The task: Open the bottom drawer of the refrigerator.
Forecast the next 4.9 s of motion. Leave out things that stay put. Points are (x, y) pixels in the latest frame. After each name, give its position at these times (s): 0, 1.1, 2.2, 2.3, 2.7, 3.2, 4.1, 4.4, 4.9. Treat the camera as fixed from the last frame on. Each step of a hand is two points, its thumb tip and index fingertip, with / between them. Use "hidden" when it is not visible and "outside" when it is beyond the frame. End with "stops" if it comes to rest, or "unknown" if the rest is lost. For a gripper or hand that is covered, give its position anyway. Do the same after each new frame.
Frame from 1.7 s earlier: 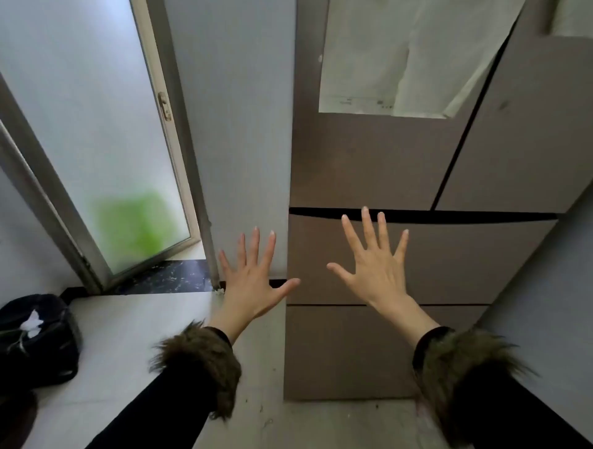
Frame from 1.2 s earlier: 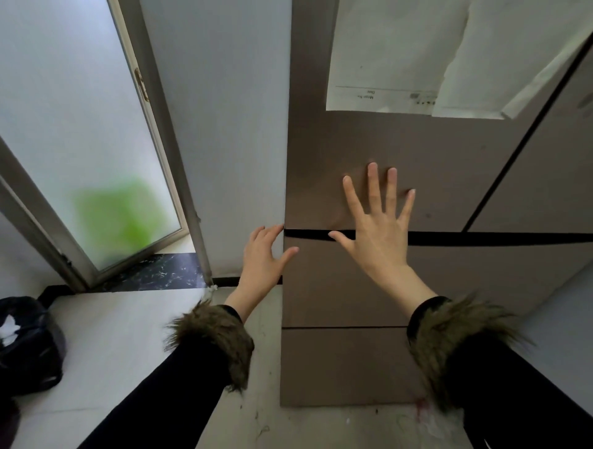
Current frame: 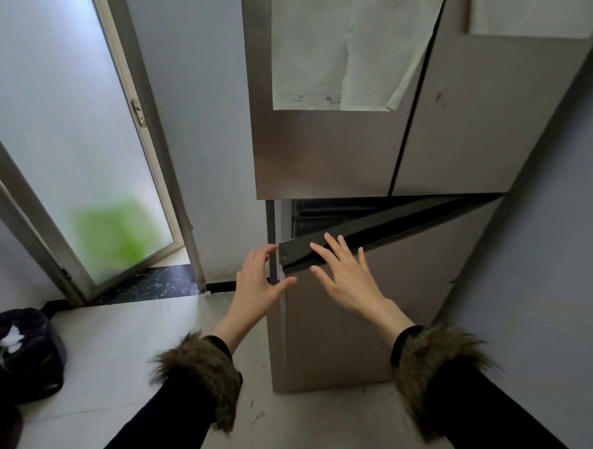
brown refrigerator door: (389, 270) (532, 356) (523, 292) stops
clear plastic drawer: hidden (357, 239) (357, 239) (357, 239) (357, 239) (358, 240) (367, 253) (372, 258) (380, 267)
left hand: (297, 275)/(281, 246) outside (355, 285)/(349, 263) (348, 270)/(340, 254) (310, 236)/(319, 239) (311, 228)/(322, 222) (315, 246)/(325, 251) (318, 258)/(330, 261) (324, 277)/(335, 280)
right hand: (311, 265)/(311, 239) outside (398, 283)/(396, 262) (392, 268)/(393, 253) (412, 235)/(394, 242) (412, 229)/(392, 224) (426, 241)/(408, 246) (436, 249)/(417, 253) (451, 263)/(434, 268)

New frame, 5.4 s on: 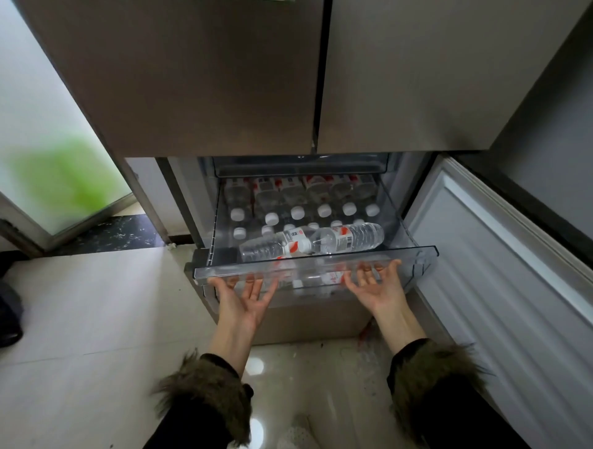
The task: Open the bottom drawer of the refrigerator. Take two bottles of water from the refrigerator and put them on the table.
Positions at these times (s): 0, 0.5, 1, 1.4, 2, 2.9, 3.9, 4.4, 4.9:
water bottle with red label: (345, 239) (345, 239) (345, 239) (345, 239) (340, 228) (376, 216) (336, 218) (333, 215) (136, 238)
water bottle with red label: (280, 245) (280, 245) (280, 245) (280, 245) (291, 245) (299, 244) (298, 222) (285, 218) (34, 271)
left hand: (215, 271)/(240, 270) (213, 286)/(242, 285) (252, 268)/(259, 269) (276, 222)/(279, 222) (293, 233)/(295, 227) (315, 246)/(317, 228) (304, 230)/(289, 202) (294, 224)/(270, 201) (60, 215)/(48, 203)
right hand: (393, 253)/(370, 258) (395, 270)/(371, 271) (363, 253)/(351, 255) (329, 232)/(327, 218) (339, 249)/(332, 221) (364, 236)/(376, 210) (331, 230)/(338, 205) (325, 231)/(333, 201) (165, 212)/(194, 164)

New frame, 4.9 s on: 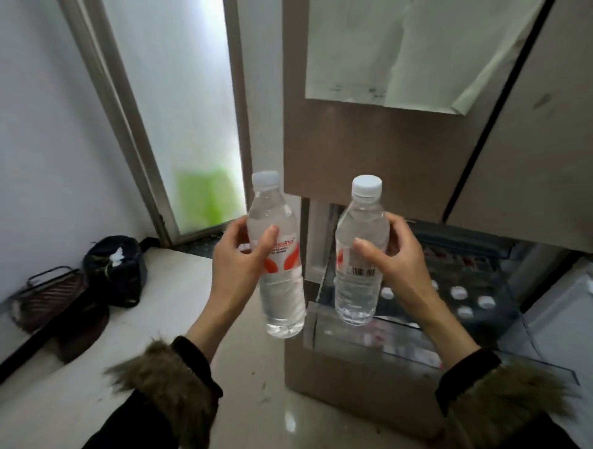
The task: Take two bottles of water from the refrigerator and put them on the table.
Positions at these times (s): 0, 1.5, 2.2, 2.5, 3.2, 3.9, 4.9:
water bottle with red label: (360, 254) hidden outside outside outside hidden hidden

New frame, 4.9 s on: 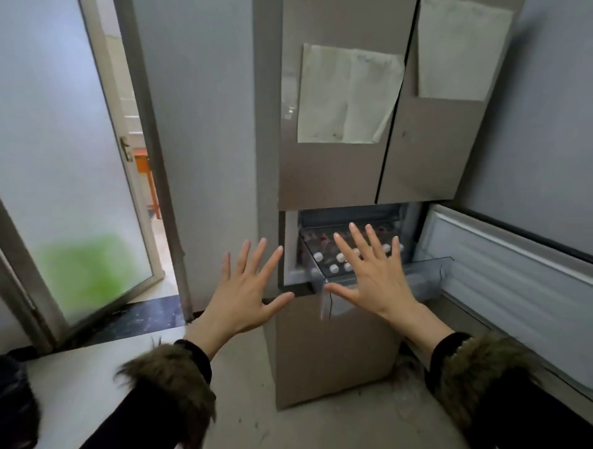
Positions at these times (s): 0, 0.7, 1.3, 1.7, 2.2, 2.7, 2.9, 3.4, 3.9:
water bottle with red label: hidden (359, 285) (359, 285) (359, 284) (356, 274) (352, 267) (352, 259) (358, 245) (356, 251)
water bottle with red label: hidden hidden (398, 282) (398, 282) (395, 285) (392, 282) (390, 282) (383, 257) (378, 251)
left hand: (291, 295)/(277, 243) (358, 256)/(354, 239) (378, 271)/(374, 273) (376, 276)/(374, 275) (371, 261)/(368, 256) (363, 251)/(359, 247) (356, 244)/(353, 237) (356, 237)/(354, 226) (365, 250)/(347, 240)
right hand: (325, 284)/(337, 229) (392, 254)/(394, 237) (395, 258)/(390, 248) (393, 266)/(384, 258) (392, 285)/(387, 288) (387, 279)/(383, 283) (387, 281)/(384, 284) (383, 260)/(375, 250) (378, 256)/(374, 245)

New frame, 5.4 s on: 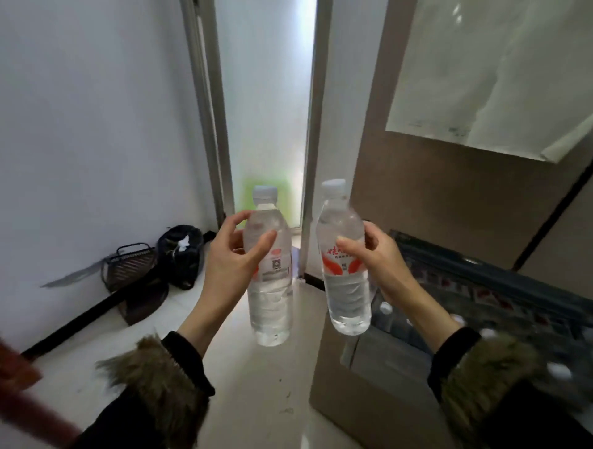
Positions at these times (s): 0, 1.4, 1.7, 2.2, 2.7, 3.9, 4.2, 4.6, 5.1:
water bottle with red label: (270, 268) outside outside outside outside hidden hidden hidden hidden
water bottle with red label: (343, 259) outside outside outside outside outside hidden hidden hidden
left hand: (275, 232)/(261, 214) outside outside outside outside outside outside (56, 223)/(100, 174) (288, 273)/(309, 231)
right hand: (335, 238)/(339, 222) outside outside outside outside outside outside (106, 246)/(134, 188) (315, 295)/(356, 257)

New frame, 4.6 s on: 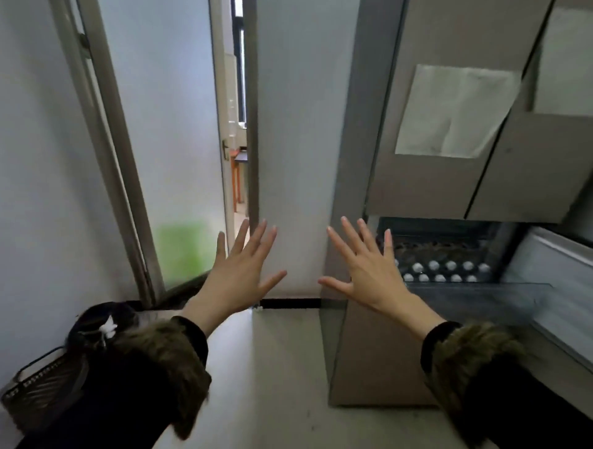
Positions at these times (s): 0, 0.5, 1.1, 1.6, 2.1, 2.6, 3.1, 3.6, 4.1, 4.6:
water bottle with red label: hidden hidden (395, 251) (395, 251) (404, 246) (411, 241) (426, 260) (430, 261) (422, 266) (421, 264)
water bottle with red label: hidden hidden (413, 255) (413, 255) (417, 254) (438, 247) (455, 263) (447, 262) (439, 268) (440, 265)
left hand: (283, 270)/(273, 222) (407, 256)/(398, 226) (423, 260)/(417, 243) (406, 263)/(401, 263) (412, 256)/(412, 255) (417, 242)/(408, 245) (422, 240)/(415, 239) (435, 247)/(426, 245) (428, 268)/(416, 251) (426, 265)/(413, 248)
right hand: (318, 277)/(328, 222) (422, 265)/(437, 231) (438, 261)/(443, 242) (422, 262)/(421, 271) (422, 262)/(421, 269) (446, 251)/(449, 255) (451, 247)/(459, 247) (439, 247)/(446, 247) (441, 269)/(436, 254) (438, 263)/(438, 254)

